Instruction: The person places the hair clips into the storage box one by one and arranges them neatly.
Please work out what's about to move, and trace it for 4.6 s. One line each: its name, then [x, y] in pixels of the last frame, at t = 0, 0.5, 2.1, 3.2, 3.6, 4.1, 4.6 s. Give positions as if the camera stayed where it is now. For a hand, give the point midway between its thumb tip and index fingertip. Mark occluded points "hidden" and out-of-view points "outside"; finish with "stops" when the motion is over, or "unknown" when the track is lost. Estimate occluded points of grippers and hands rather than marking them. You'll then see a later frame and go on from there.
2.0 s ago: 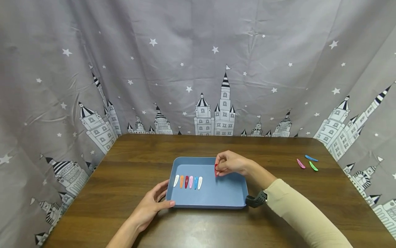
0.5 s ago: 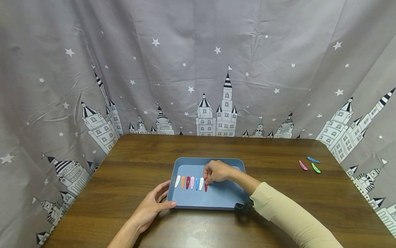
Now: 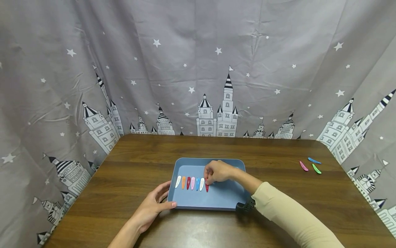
right hand: [199, 181] [205, 178] [235, 167] [257, 159] [269, 156] [285, 157] [297, 162]

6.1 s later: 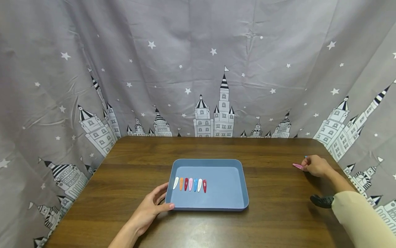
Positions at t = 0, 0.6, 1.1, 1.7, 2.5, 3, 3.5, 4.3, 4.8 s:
bright pink hair clip: hidden [297, 164] [293, 160] [280, 159] [263, 161] [248, 162] [232, 165] [212, 181] [210, 186]

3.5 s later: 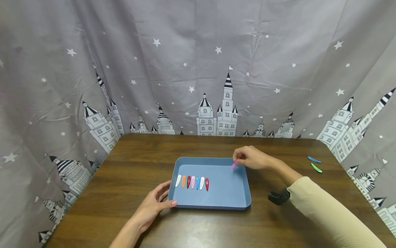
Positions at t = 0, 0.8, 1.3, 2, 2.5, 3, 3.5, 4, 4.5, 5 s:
bright pink hair clip: [235, 164] [214, 179] [213, 184] stops
right hand: [228, 162] [207, 176] [204, 180] [203, 181] [205, 179] [210, 172] [220, 166] [230, 163] [242, 160] [254, 156]

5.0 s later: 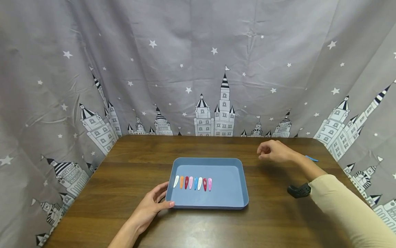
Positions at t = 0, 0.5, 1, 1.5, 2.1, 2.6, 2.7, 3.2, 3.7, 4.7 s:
green hair clip: [313, 167] [313, 167] [313, 167] [313, 166] [313, 167] [310, 167] [308, 166] [293, 161] [285, 160] [259, 163]
right hand: [251, 156] [267, 151] [287, 154] [306, 163] [309, 168] [306, 167] [303, 166] [286, 160] [279, 159] [253, 162]

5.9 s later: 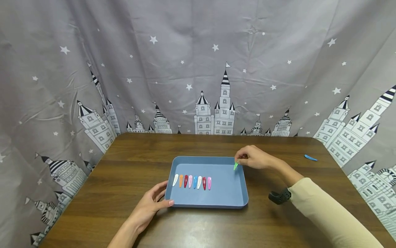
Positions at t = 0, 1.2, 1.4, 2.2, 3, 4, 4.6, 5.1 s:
green hair clip: [236, 165] [215, 183] stops
right hand: [229, 162] [207, 178] [206, 179] [207, 178] [222, 166] [245, 149] [266, 143] [276, 142]

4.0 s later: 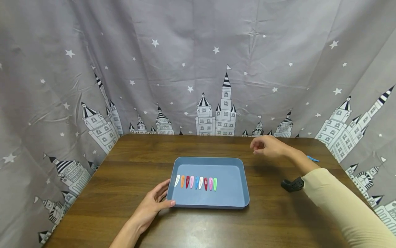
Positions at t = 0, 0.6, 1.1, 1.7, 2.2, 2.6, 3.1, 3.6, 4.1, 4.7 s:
blue hair clip: [313, 159] [313, 159] [313, 159] [313, 159] [313, 159] [310, 158] [308, 159] [307, 159] [293, 157] [280, 156]
right hand: [245, 151] [267, 144] [276, 144] [288, 147] [301, 153] [302, 156] [302, 159] [299, 158] [284, 155] [271, 153]

